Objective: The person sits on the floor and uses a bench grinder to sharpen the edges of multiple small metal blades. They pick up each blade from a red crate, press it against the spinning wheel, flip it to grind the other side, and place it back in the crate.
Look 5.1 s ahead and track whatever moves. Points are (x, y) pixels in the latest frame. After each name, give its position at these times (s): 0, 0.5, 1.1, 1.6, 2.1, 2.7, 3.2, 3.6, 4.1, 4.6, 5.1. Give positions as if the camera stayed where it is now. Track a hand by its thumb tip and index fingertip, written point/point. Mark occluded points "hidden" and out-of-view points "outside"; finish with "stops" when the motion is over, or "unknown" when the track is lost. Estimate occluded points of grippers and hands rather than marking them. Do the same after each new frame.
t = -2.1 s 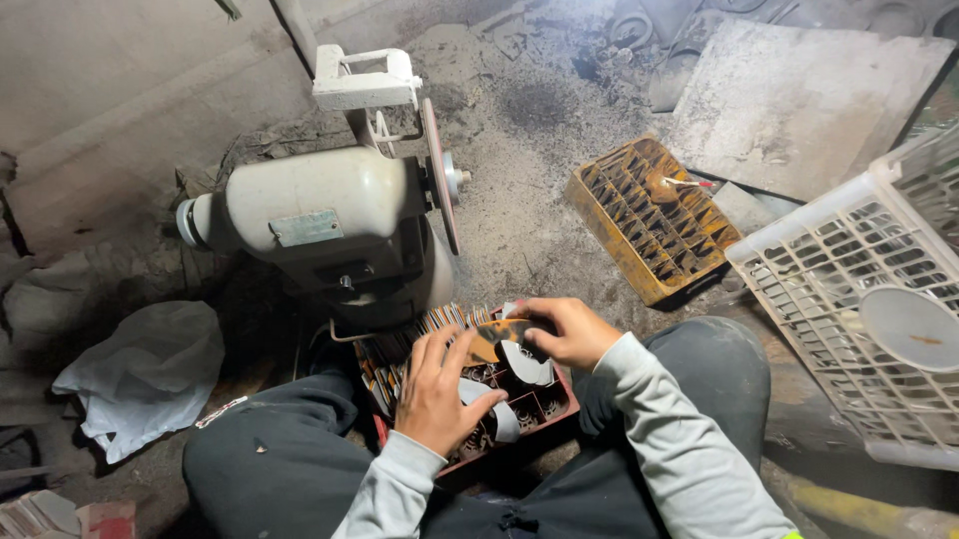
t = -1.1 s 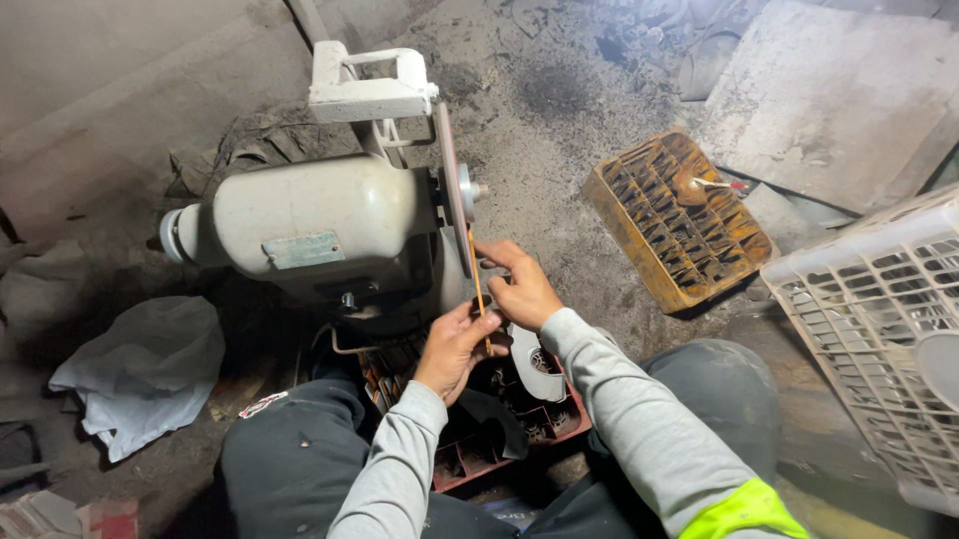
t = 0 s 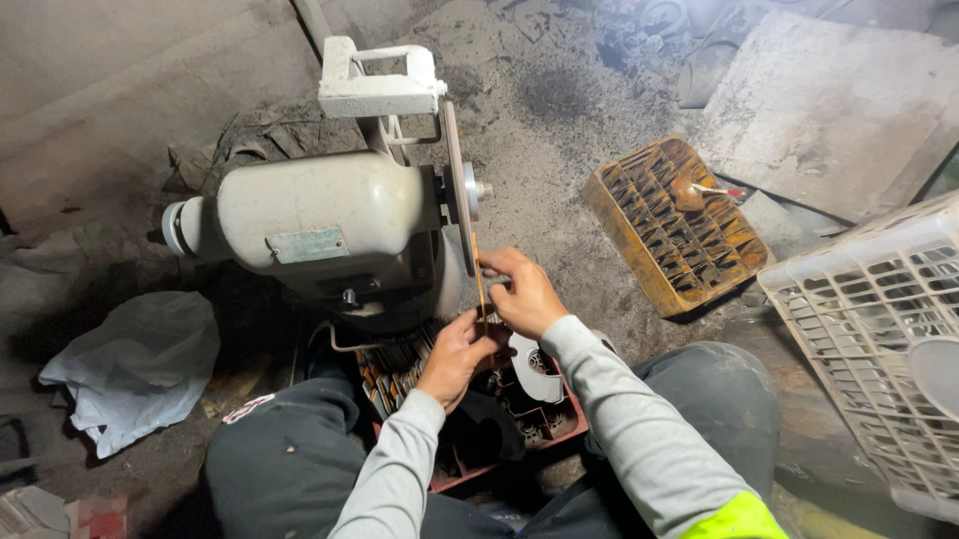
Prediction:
orange curved blade with dark patches: (479, 284) (484, 327) (478, 280) (486, 314) (484, 311) (475, 418) (516, 341) (515, 331) (499, 301) (491, 297) (501, 361)
left hand: (498, 339)/(501, 309) (500, 378)/(470, 328) (497, 337)/(499, 307) (509, 363)/(477, 316) (504, 364)/(487, 319) (457, 413)/(462, 369) (479, 376)/(455, 316) (518, 392)/(505, 349) (506, 359)/(495, 321) (502, 365)/(505, 331) (475, 407)/(477, 367)
right hand: (502, 288)/(478, 257) (535, 329)/(505, 306) (503, 291)/(478, 256) (530, 317)/(499, 291) (524, 307)/(492, 279) (517, 313)/(502, 266) (533, 336)/(534, 335) (524, 333)/(527, 323) (509, 295)/(493, 269) (509, 310)/(481, 271) (515, 365)/(499, 328)

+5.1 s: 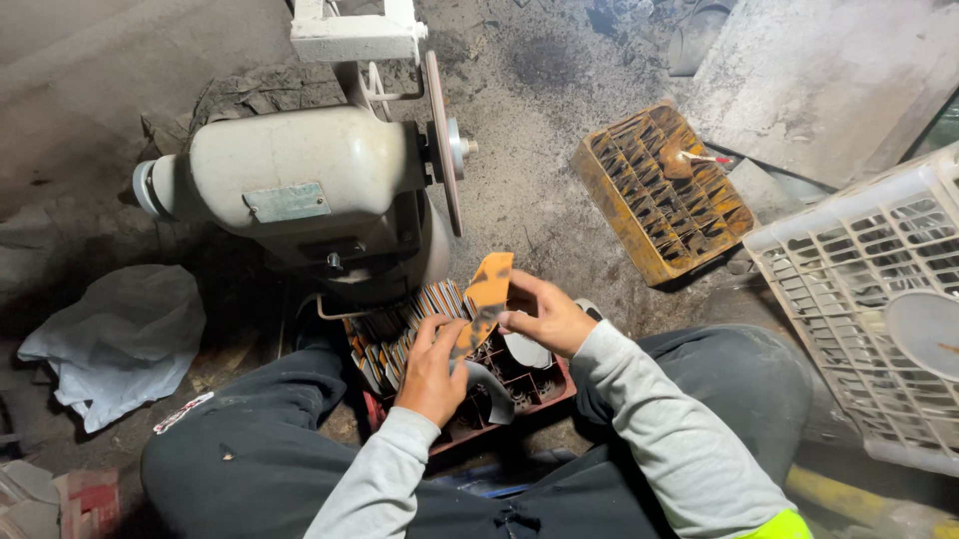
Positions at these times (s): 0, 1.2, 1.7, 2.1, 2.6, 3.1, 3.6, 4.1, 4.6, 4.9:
orange curved blade with dark patches: (485, 299) (480, 355) stops
grey curved blade: (523, 350) (501, 307) (501, 309) (468, 223) (470, 223) (480, 240) (468, 209) (490, 261) (462, 198) (469, 222)
left hand: (463, 359)/(464, 319) (464, 346)/(448, 311) (490, 354)/(504, 340) (484, 285)/(488, 264) (489, 294)/(490, 267) (489, 306)/(476, 267) (480, 263)/(488, 254) (491, 327)/(474, 288) (475, 241)/(484, 246) (481, 282)/(488, 271)
right hand: (502, 316)/(486, 280) (516, 309)/(522, 291) (524, 287)/(518, 268) (480, 239)/(470, 206) (491, 237)/(468, 205) (503, 254)/(480, 220) (487, 219)/(463, 180) (514, 277)/(487, 242) (485, 214)/(463, 176) (492, 247)/(465, 198)

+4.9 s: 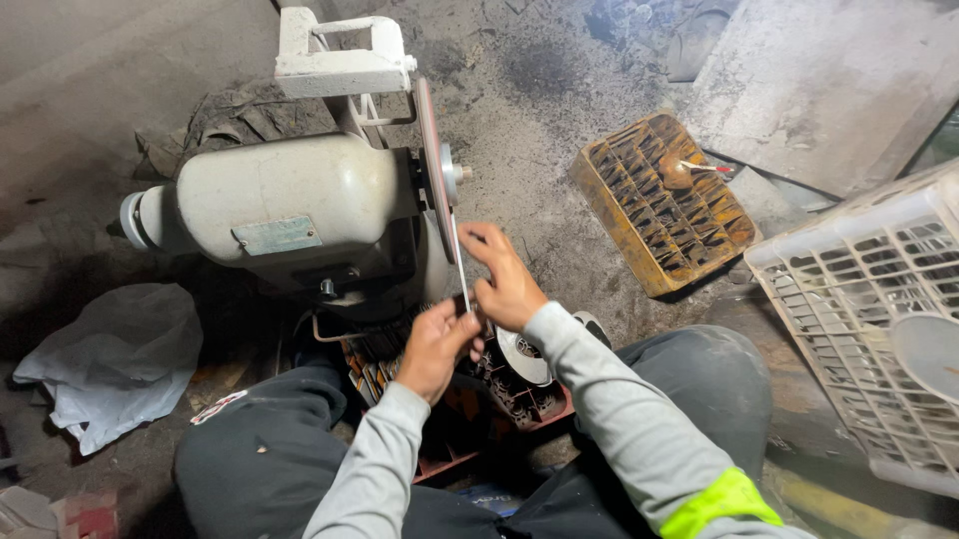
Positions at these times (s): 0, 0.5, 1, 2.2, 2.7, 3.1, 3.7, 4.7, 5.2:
orange curved blade with dark patches: (470, 397) (470, 397) (470, 397) (470, 397) (470, 397) (470, 397) (470, 397) (416, 386) (370, 431)
grey curved blade: (460, 269) (495, 325) (484, 302) (480, 308) (458, 264) (490, 340) (458, 393) (437, 358) (410, 373)
grey curved blade: hidden hidden hidden hidden hidden hidden hidden (431, 365) (404, 378)
left hand: (476, 319)/(483, 307) (500, 379)/(467, 327) (509, 365)/(463, 290) (495, 370)/(459, 316) (483, 298)/(481, 270) (503, 398)/(468, 343) (440, 404)/(423, 365) (433, 348)/(432, 341) (383, 350)/(390, 324)
right hand: (486, 283)/(458, 235) (529, 321)/(514, 293) (503, 259)/(509, 241) (517, 305)/(490, 285) (478, 256)/(450, 221) (496, 339)/(475, 318) (488, 405)/(483, 381) (448, 395)/(457, 369) (437, 417)/(421, 374)

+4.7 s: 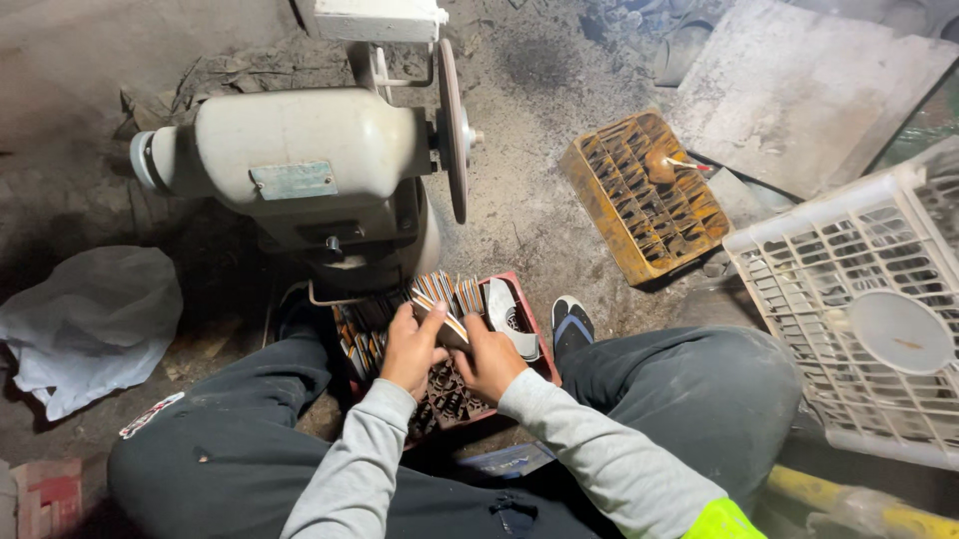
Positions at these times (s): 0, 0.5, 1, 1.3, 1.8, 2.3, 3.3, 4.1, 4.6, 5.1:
orange curved blade with dark patches: (441, 317) (418, 325) (402, 326) (411, 330) (388, 322) (362, 392) hidden hidden hidden hidden
grey curved blade: (444, 314) (423, 320) (409, 320) (415, 322) (396, 314) (369, 387) hidden hidden hidden hidden
grey curved blade: (437, 320) (417, 325) (403, 325) (411, 329) (391, 319) (367, 394) hidden hidden hidden hidden
left hand: (441, 303)/(437, 300) (397, 297)/(403, 275) (395, 300)/(392, 279) (380, 305)/(379, 285) (396, 306)/(384, 283) (288, 331)/(268, 307) (288, 334)/(277, 313) (294, 340)/(285, 320) (326, 350)/(313, 325) (323, 346)/(311, 321)
right hand: (454, 349)/(463, 325) (450, 359)/(434, 321) (424, 373)/(427, 332) (436, 350)/(440, 333) (419, 355)/(424, 336) (398, 419)/(386, 383) (366, 411)/(357, 383) (370, 463)/(356, 451) (390, 462)/(400, 457) (376, 406)/(369, 401)

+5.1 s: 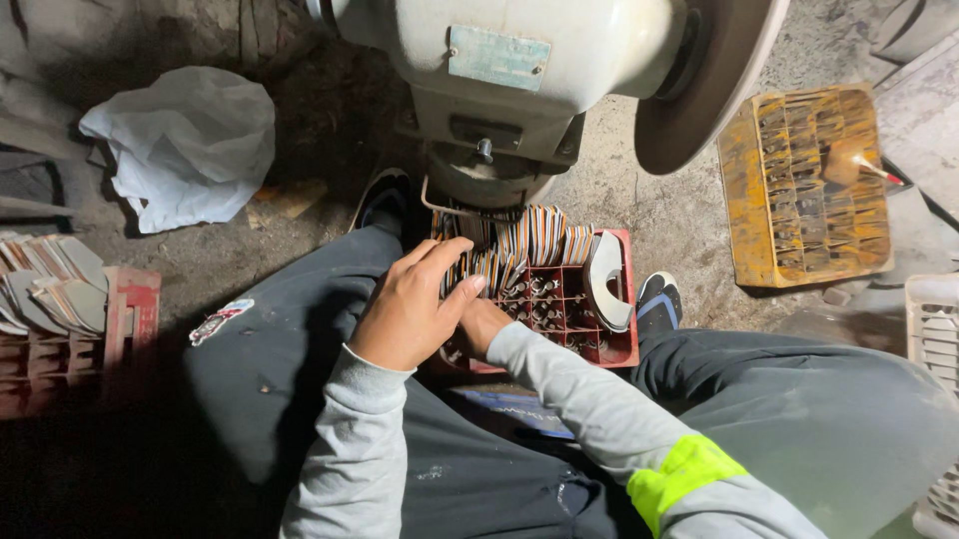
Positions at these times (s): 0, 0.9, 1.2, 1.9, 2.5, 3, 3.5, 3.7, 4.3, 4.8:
grey curved blade: (604, 283) (610, 258) (607, 262) (657, 191) (647, 174) (648, 205) (645, 162) (645, 190) (643, 165) (646, 211)
left hand: (476, 279)/(464, 244) (526, 301)/(515, 265) (571, 329)/(557, 299) (660, 275)/(652, 250) (660, 248)/(659, 222) (643, 279)/(634, 236) (649, 225)/(643, 201) (657, 274)/(656, 262) (658, 223)/(650, 193) (674, 300)/(673, 258)
right hand: (459, 331)/(451, 323) (574, 281)/(591, 264) (597, 295)/(614, 282) (697, 218)/(690, 174) (685, 214)/(679, 149) (691, 231)/(680, 185) (689, 186)/(686, 123) (690, 231)/(691, 168) (680, 184)/(676, 127) (687, 248)/(674, 199)

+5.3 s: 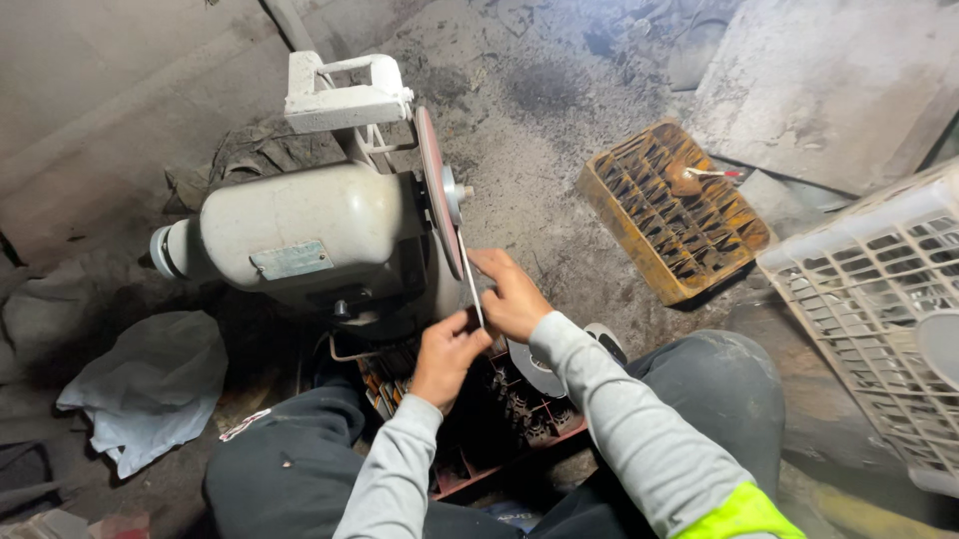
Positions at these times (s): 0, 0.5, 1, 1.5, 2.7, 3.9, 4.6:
grey curved blade: (470, 280) (468, 292) (498, 315) (462, 271) (462, 269) (466, 288) (481, 319)
left hand: (490, 333)/(492, 313) (490, 357)/(493, 337) (492, 388)/(483, 347) (478, 324)/(479, 300) (475, 311)/(481, 293) (479, 310)/(490, 301) (499, 379)/(468, 334)
right hand: (493, 293)/(467, 256) (492, 312)/(468, 273) (522, 328)/(495, 299) (481, 278)/(460, 237) (481, 275)/(460, 232) (485, 280)/(460, 242) (512, 316)/(492, 307)

